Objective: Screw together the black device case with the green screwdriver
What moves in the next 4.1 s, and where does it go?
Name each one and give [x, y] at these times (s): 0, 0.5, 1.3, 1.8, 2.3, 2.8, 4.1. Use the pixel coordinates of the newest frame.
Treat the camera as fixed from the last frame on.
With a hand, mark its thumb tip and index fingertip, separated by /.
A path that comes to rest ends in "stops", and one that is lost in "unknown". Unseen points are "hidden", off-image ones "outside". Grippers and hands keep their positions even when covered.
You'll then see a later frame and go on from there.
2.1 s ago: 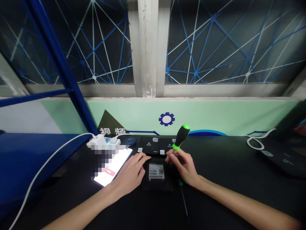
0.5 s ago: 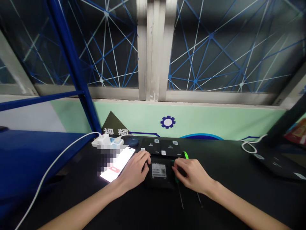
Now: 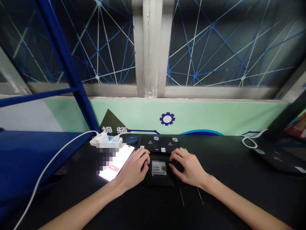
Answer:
black device case: [160, 172] [159, 171] [160, 168] [161, 164] [162, 162] [162, 162] [161, 167]
right hand: [172, 164]/[171, 163] [168, 183]/[164, 161] [168, 183]/[168, 159] [170, 170]/[169, 153] [174, 162]/[171, 148] [174, 163]/[173, 149] [174, 187]/[163, 179]

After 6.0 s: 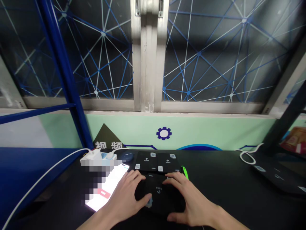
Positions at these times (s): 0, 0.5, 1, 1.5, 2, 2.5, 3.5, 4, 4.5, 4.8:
black device case: [159, 193] [159, 189] [158, 190] [159, 197] [159, 197] [159, 198] [160, 190] [157, 194] [153, 196] [153, 192]
left hand: [150, 193]/[147, 181] [148, 187]/[147, 175] [151, 197]/[151, 181] [150, 221]/[154, 178] [149, 222]/[153, 173] [150, 223]/[152, 174] [146, 180]/[153, 180] [153, 203]/[157, 186] [147, 189]/[149, 181] [147, 191]/[151, 178]
right hand: [172, 223]/[164, 184] [173, 191]/[169, 171] [176, 203]/[166, 192] [174, 211]/[166, 192] [172, 219]/[166, 176] [173, 220]/[167, 181] [174, 198]/[168, 179] [172, 221]/[165, 199] [172, 203]/[164, 196] [172, 196]/[165, 192]

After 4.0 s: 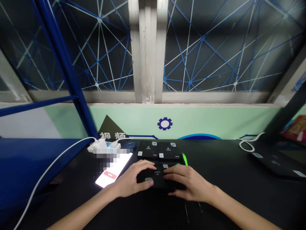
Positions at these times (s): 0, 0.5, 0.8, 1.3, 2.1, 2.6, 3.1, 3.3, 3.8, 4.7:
black device case: [157, 175] [154, 177] [154, 174] [155, 180] [159, 182] [170, 157] [169, 149] stops
black device case: [148, 149] [148, 149] [148, 149] [148, 149] [148, 149] [148, 149] [148, 151] [147, 158] [148, 167] [156, 182]
left hand: [154, 183]/[157, 169] [148, 172]/[150, 166] [149, 173]/[152, 163] [145, 168]/[136, 177] [143, 167]/[139, 174] [147, 167]/[148, 155] [149, 172]/[150, 157] [148, 168]/[149, 164] [149, 170]/[150, 164] [154, 177]/[156, 164]
right hand: [171, 196]/[164, 180] [171, 183]/[164, 177] [171, 178]/[165, 174] [165, 196]/[162, 175] [164, 209]/[157, 170] [172, 173]/[167, 149] [171, 158]/[166, 144] [171, 157]/[167, 145] [178, 159]/[177, 162] [170, 182]/[167, 172]

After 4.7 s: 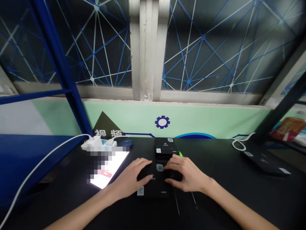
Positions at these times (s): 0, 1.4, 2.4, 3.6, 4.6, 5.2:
black device case: [153, 180] [161, 179] [160, 178] [158, 168] [157, 176] [158, 175]
left hand: [151, 175]/[153, 163] [148, 170]/[149, 164] [145, 168]/[146, 168] [147, 168]/[146, 167] [148, 195]/[154, 163] [151, 191]/[150, 158]
right hand: [167, 180]/[164, 170] [181, 152]/[182, 153] [171, 201]/[162, 162] [169, 168]/[166, 159] [172, 192]/[166, 181] [174, 165]/[173, 167]

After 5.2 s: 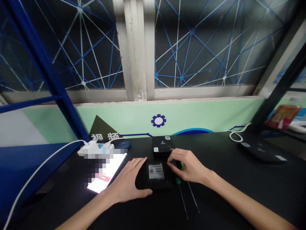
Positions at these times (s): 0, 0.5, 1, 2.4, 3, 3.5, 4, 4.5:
bright green and black screwdriver: [183, 165] hidden hidden [186, 166] [187, 158] [182, 153] [182, 149] [184, 139]
right hand: [171, 163]/[170, 165] [170, 166]/[165, 158] [170, 165]/[163, 157] [179, 157]/[186, 160] [179, 153]/[185, 158] [179, 154]/[182, 156] [179, 151]/[184, 153] [180, 142]/[185, 147]

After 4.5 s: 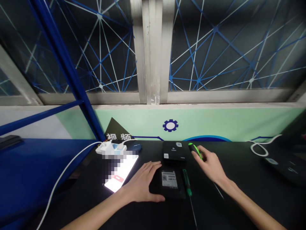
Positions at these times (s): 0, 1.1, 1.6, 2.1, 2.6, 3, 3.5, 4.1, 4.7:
bright green and black screwdriver: [201, 157] [197, 155] [184, 149] [181, 153] [182, 155] stops
left hand: [165, 203]/[163, 165] [165, 199]/[164, 164] [166, 199]/[165, 163] [166, 198]/[164, 163] [165, 198]/[164, 162] [165, 197]/[164, 162] [165, 197]/[163, 162] [163, 187]/[163, 162] [163, 187]/[163, 162]
right hand: [193, 151]/[198, 158] [196, 152]/[196, 146] [182, 154]/[179, 152] [176, 160]/[182, 164] [177, 160]/[181, 165] [178, 160]/[176, 165] [176, 162]/[177, 164] stops

